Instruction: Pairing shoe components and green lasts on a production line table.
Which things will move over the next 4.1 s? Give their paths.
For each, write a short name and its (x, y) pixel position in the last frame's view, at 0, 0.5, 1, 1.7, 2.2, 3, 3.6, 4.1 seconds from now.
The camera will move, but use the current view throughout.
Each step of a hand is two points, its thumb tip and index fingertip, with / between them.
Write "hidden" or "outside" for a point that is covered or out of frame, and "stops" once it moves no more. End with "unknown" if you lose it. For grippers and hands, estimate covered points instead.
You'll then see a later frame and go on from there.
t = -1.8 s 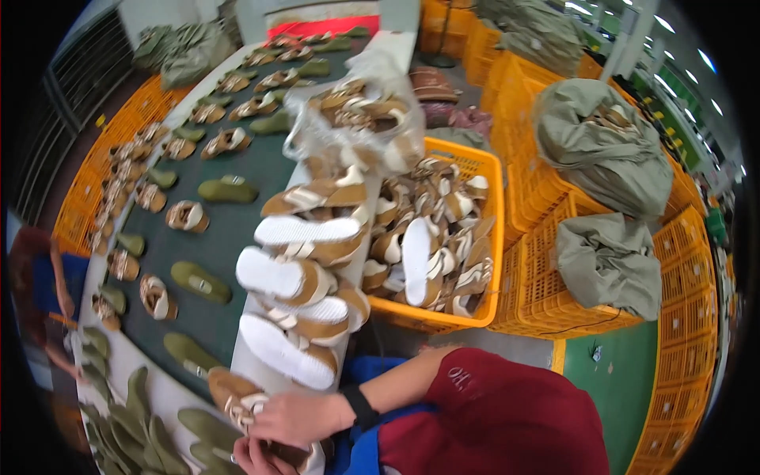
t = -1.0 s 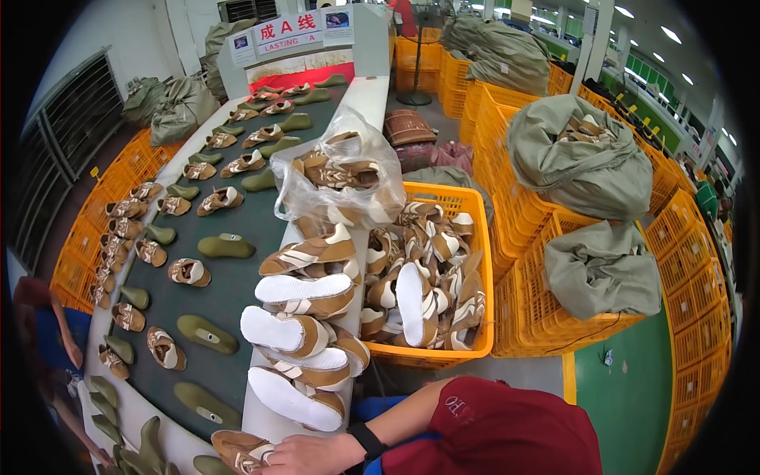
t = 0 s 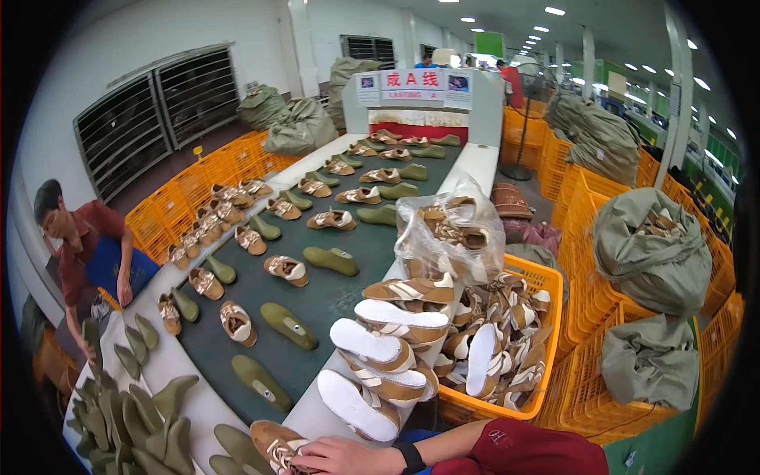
brown and white sneaker: (289, 454) outside (288, 459) (206, 360) (200, 364) (217, 350) stops
brown and white sneaker: (370, 346) (370, 346) (370, 346) (370, 346) (328, 341) (305, 352) (308, 345) (287, 427)
brown and white sneaker: (387, 379) (387, 379) (387, 379) hidden hidden (368, 375) (368, 368) (376, 342)
left hand: outside/(287, 468) outside outside outside outside (277, 473)/(247, 462) (287, 363)/(275, 355) (279, 460)/(287, 454)
right hand: outside/(297, 465) outside outside/(328, 466) (220, 364)/(216, 354) (224, 370)/(214, 367) (367, 388)/(355, 371) (383, 406)/(383, 380) (392, 393)/(386, 389)

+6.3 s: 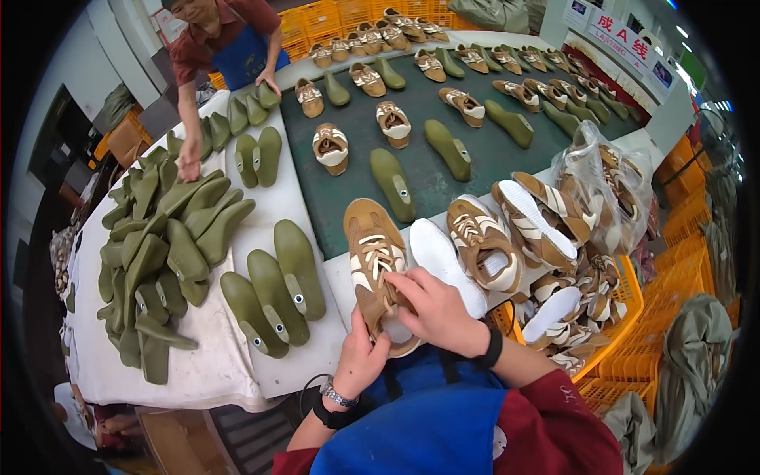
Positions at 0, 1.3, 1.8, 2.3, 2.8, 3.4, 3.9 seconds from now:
brown and white sneaker: (380, 273) (378, 278) (368, 283) (404, 308) (414, 292) (412, 276) (401, 285)
left hand: (388, 332)/(368, 301) (358, 312)/(369, 287) (362, 330)/(372, 329) (378, 311)/(372, 276) (383, 301)/(381, 286) (375, 307)/(376, 283) (381, 321)/(381, 296)
right hand: (406, 309)/(395, 280) (396, 304)/(389, 281) (406, 289)/(406, 267) (378, 308)/(372, 283) (382, 296)/(378, 279) (387, 303)/(378, 285) (377, 308)/(370, 297)

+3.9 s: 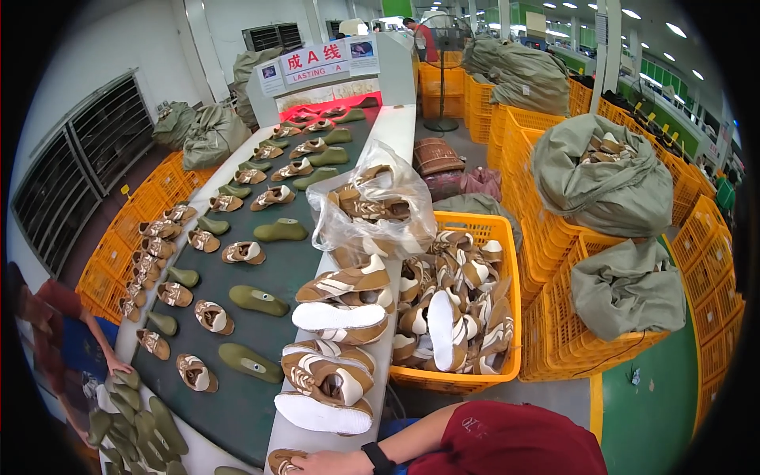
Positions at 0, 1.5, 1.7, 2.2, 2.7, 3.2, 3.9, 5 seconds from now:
brown and white sneaker: (293, 464) outside outside outside outside outside outside outside
green shoe last: outside outside outside outside outside outside outside (230, 407)
right hand: outside outside outside outside outside/(327, 471) outside outside (233, 423)/(228, 421)

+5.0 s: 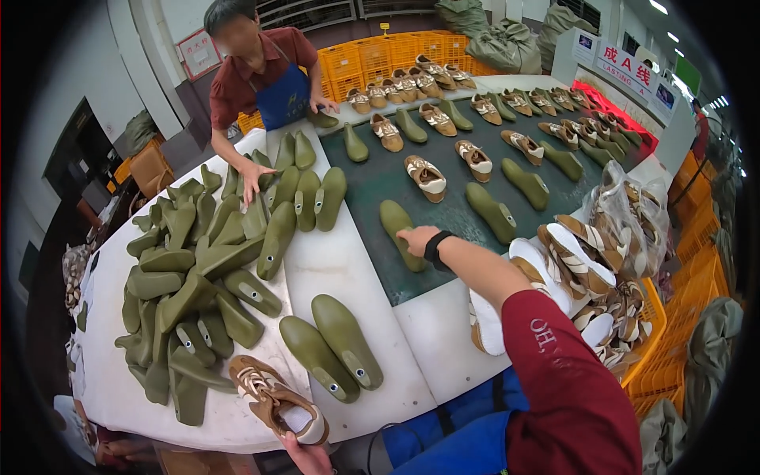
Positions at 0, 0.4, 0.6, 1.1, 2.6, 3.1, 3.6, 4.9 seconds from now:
brown and white sneaker: (277, 400) (372, 354) (444, 322) (451, 323) (448, 302) (446, 304) (444, 307) (444, 251)
brown and white sneaker: (531, 279) (531, 279) (531, 279) (522, 301) stops
green shoe last: (401, 234) (415, 227) stops
left hand: (287, 430)/(287, 411) (365, 403)/(343, 370) (418, 356)/(407, 331) (403, 349)/(406, 342) (407, 352)/(410, 348) unknown
right hand: (409, 245)/(401, 240) (484, 133)/(461, 125) (704, 155)/(685, 157) (535, 354)/(540, 325) unknown

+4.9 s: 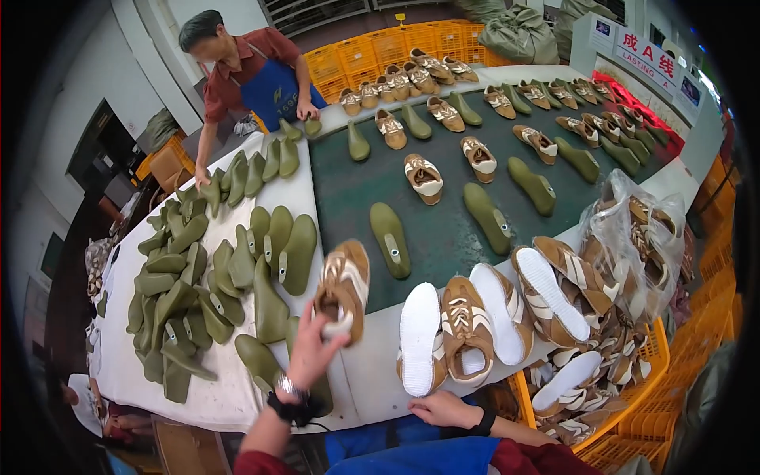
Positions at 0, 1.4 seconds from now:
brown and white sneaker: (342, 291) (345, 220)
left hand: (347, 338)/(334, 324) (262, 382)/(246, 362)
right hand: (413, 411)/(410, 407) (321, 420)/(308, 398)

